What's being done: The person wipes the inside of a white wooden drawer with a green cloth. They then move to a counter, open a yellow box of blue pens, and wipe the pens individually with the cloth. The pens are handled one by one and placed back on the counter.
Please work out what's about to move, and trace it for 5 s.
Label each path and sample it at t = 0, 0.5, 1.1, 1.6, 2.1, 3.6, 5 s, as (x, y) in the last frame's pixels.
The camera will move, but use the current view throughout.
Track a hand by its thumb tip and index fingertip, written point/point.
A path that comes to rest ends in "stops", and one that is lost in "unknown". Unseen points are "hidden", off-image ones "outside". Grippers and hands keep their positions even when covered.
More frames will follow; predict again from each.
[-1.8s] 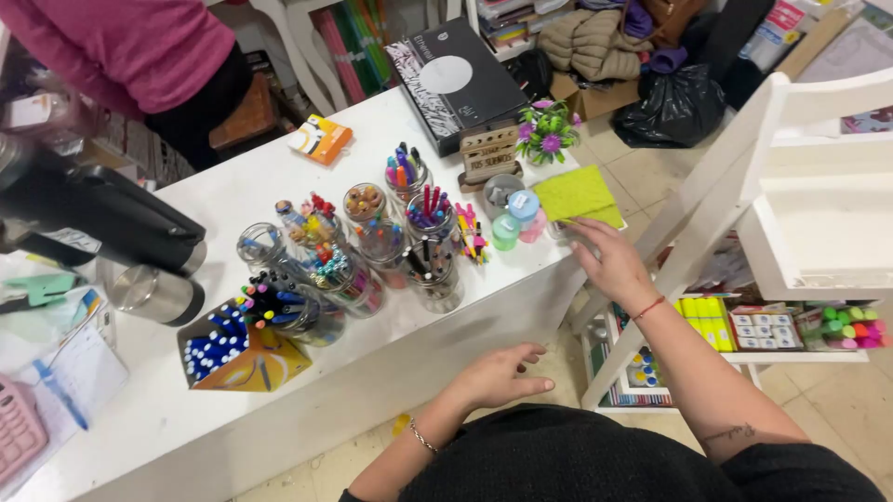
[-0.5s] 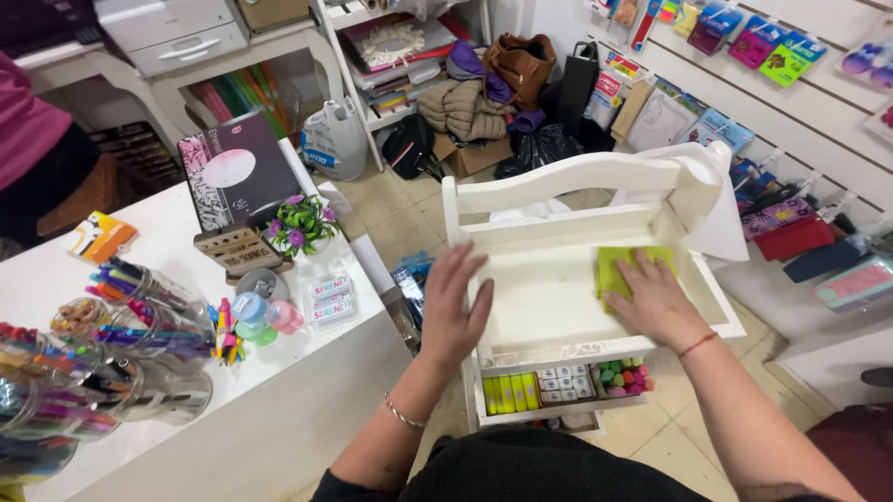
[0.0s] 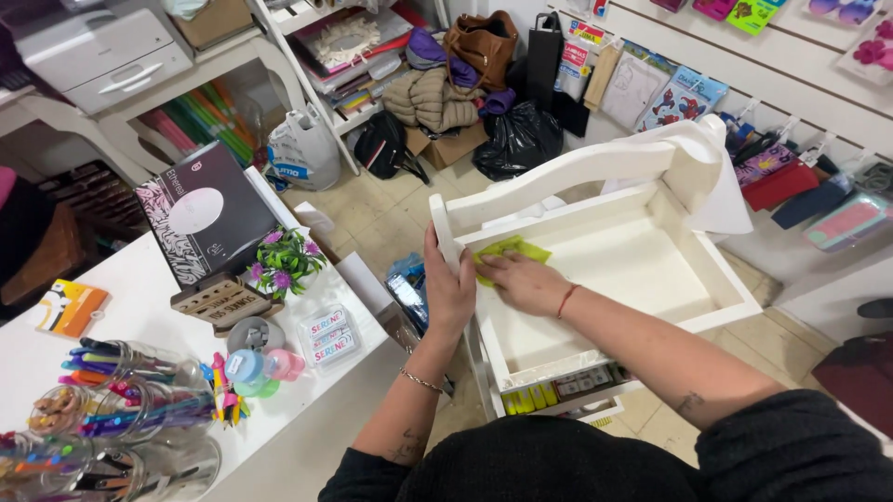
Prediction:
green cloth: (509, 255) (637, 214) (506, 250) (525, 355) (677, 311) hidden (603, 203)
left hand: (467, 251)/(429, 222) (466, 251)/(431, 223) (474, 246)/(434, 220) (470, 246)/(430, 221) (470, 256)/(431, 231) (562, 307)/(545, 278) (559, 306)/(549, 278)
right hand: (499, 284)/(479, 269) (647, 228)/(628, 210) (485, 275)/(482, 267) (536, 346)/(517, 361) (686, 295)/(674, 316) (657, 273)/(667, 284) (586, 206)/(578, 212)

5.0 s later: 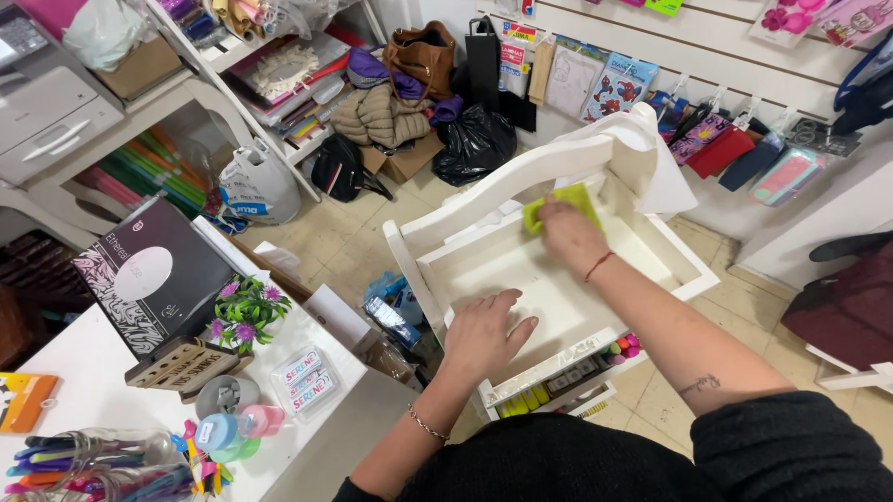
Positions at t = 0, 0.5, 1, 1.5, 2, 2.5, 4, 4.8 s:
green cloth: (561, 209) (580, 202) (449, 258) (510, 378) (692, 286) (582, 336) (447, 238) (494, 192)
left hand: (529, 322)/(516, 294) (512, 315)/(511, 306) (402, 317)/(392, 292) (486, 338)/(489, 314) (563, 372)/(545, 335) (576, 377)/(551, 330) (427, 285)/(392, 252) (442, 240)/(418, 213)
right hand: (544, 216)/(538, 221) (576, 214)/(571, 211) (443, 279)/(440, 280) (506, 426)/(503, 432) (702, 321)/(674, 317) (573, 382)/(553, 346) (439, 259)/(432, 254) (476, 222)/(471, 193)

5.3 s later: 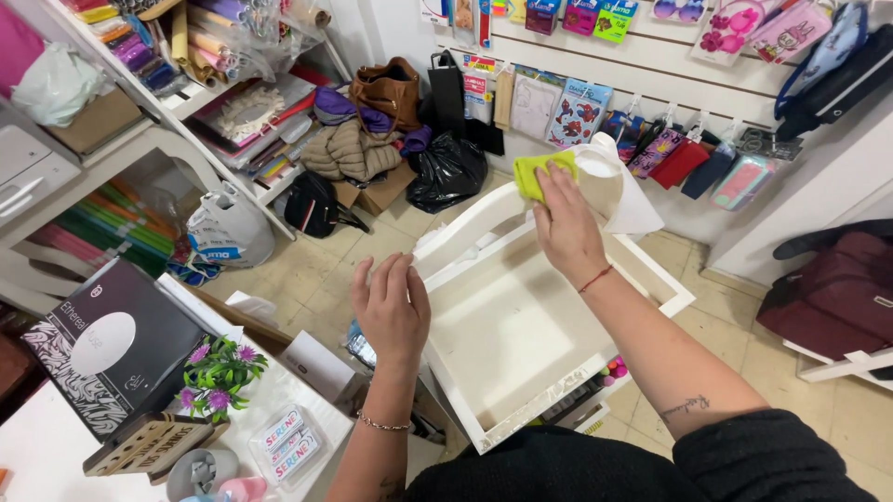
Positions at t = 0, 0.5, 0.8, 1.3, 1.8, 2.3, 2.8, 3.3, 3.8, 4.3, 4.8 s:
green cloth: (541, 172) (576, 191) (562, 190) (427, 259) (387, 297) (449, 433) (473, 433) (551, 411) (583, 402) (688, 313) (626, 270)
left hand: (407, 267)/(409, 256) (409, 271)/(410, 261) (395, 280)/(382, 254) (349, 319)/(340, 282) (329, 369)/(354, 324) (375, 392)/(386, 352) (422, 432)/(429, 401) (523, 437)/(518, 397) (588, 453)/(573, 399) (622, 439)/(587, 381) (576, 399)/(556, 377)
right hand: (536, 205)/(537, 168) (566, 205)/(586, 170) (548, 206)/(580, 173) (430, 282)/(424, 251) (383, 338)/(356, 319) (469, 448)/(447, 463) (475, 495)/(467, 495) (540, 456)/(532, 451) (586, 434)/(571, 434) (686, 337)/(674, 313) (638, 270)/(625, 260)

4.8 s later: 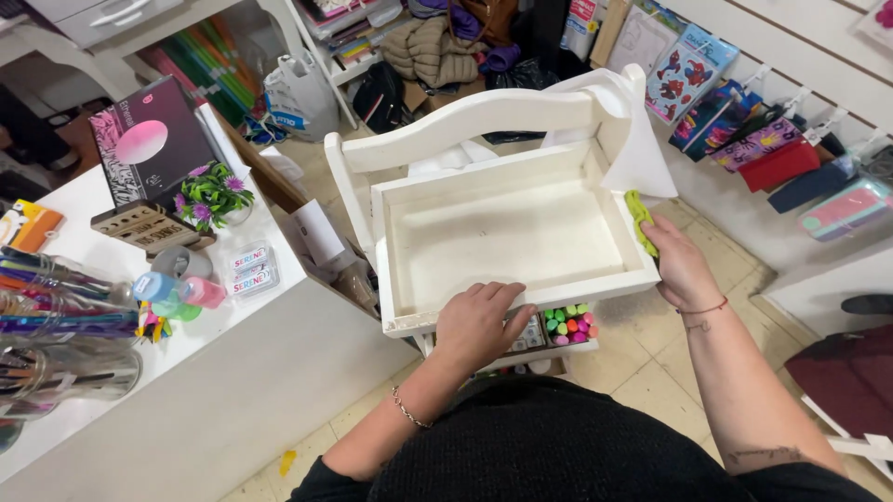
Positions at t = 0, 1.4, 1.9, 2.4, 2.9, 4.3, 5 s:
green cloth: (640, 222) (436, 337) (408, 285) (409, 283) (431, 353) (611, 234) (506, 333)
left hand: (528, 308)/(519, 287) (341, 335)/(353, 307) (323, 364)/(349, 340) (323, 363)/(349, 346) (360, 362)/(385, 376) (476, 318)/(489, 304) (424, 338)/(442, 322)
right hand: (651, 223)/(644, 212) (434, 352)/(430, 336) (376, 318)/(379, 311) (388, 324)/(398, 317) (411, 380)/(396, 363) (611, 221)/(600, 205) (501, 330)/(511, 310)

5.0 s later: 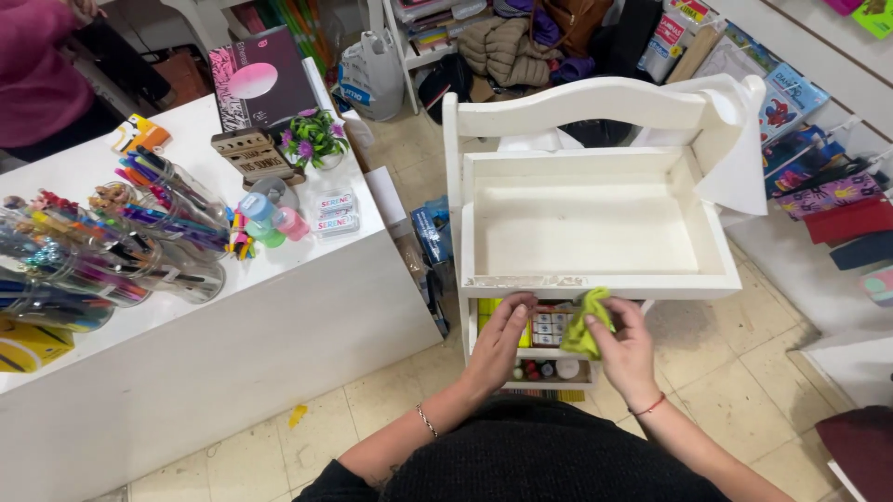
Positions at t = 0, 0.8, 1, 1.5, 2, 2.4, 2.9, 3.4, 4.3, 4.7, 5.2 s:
green cloth: (587, 322) (486, 336) (498, 332) (513, 373) (449, 451) outside outside outside (173, 448) (142, 393) (110, 369)
left hand: (522, 307)/(534, 297) (457, 316)/(474, 318) (465, 317)/(484, 316) (403, 367)/(420, 340) (323, 493)/(349, 445) outside outside outside (45, 476)/(89, 450) (37, 420)/(73, 404) (37, 383)/(59, 356)
right hand: (583, 319)/(597, 301) (485, 348)/(476, 323) (501, 342)/(486, 321) (514, 360)/(498, 343) (442, 438)/(424, 432) outside outside outside (161, 426)/(166, 415) (130, 375)/(137, 351) (95, 370)/(90, 343)

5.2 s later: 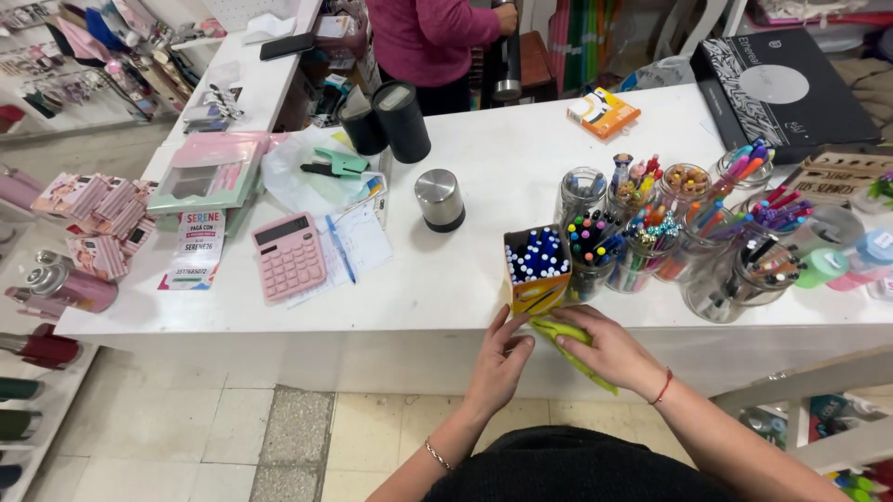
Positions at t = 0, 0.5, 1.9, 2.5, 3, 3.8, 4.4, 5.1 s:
green cloth: (572, 349) (564, 351) (610, 385) (517, 362) (471, 349) (487, 314) (474, 289) (478, 286)
yellow box of blue pens: (537, 272) (521, 230) (509, 235) (425, 288) (434, 270) (425, 267) (402, 260) (418, 260)
left hand: (532, 341)/(529, 316) (516, 290)/(509, 273) (516, 261)/(472, 215) (442, 319)/(413, 266) (397, 294)/(392, 271) (361, 269)/(372, 241) (369, 256)/(378, 245) (366, 257)/(376, 246)
right hand: (559, 344)/(550, 312) (549, 335)/(534, 308) (611, 372)/(587, 358) (490, 354)/(499, 283) (448, 336)/(474, 280) (461, 317)/(484, 256) (452, 300)/(478, 236) (457, 291)/(474, 230)

